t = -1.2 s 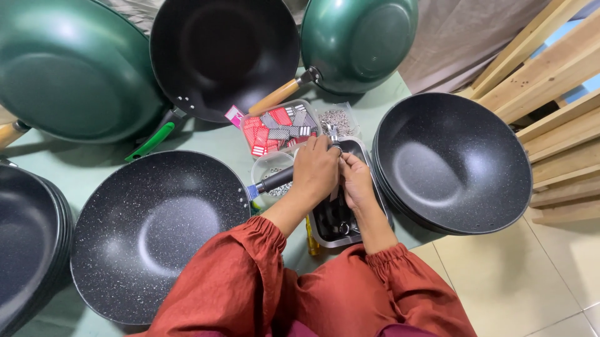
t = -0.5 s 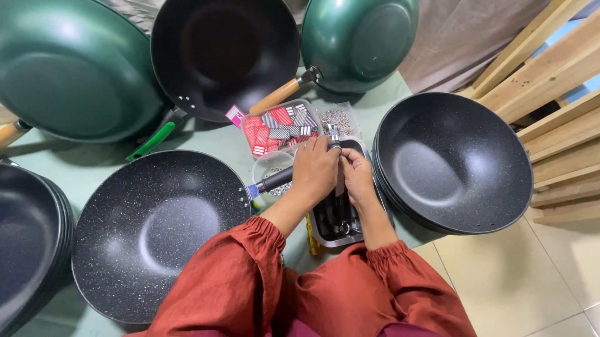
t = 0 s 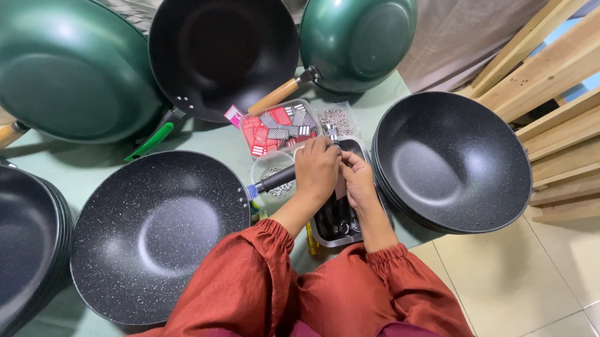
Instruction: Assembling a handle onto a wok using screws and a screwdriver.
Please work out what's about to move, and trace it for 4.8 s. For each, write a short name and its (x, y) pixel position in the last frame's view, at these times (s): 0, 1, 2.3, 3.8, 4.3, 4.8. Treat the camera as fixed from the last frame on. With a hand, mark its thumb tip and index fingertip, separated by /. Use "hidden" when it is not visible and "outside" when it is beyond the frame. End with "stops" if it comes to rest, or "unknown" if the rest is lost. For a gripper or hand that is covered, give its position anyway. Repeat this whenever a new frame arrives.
right hand: (334, 160)/(334, 153) (344, 158)/(346, 150) (346, 155)/(350, 150) (346, 155)/(347, 152) stops

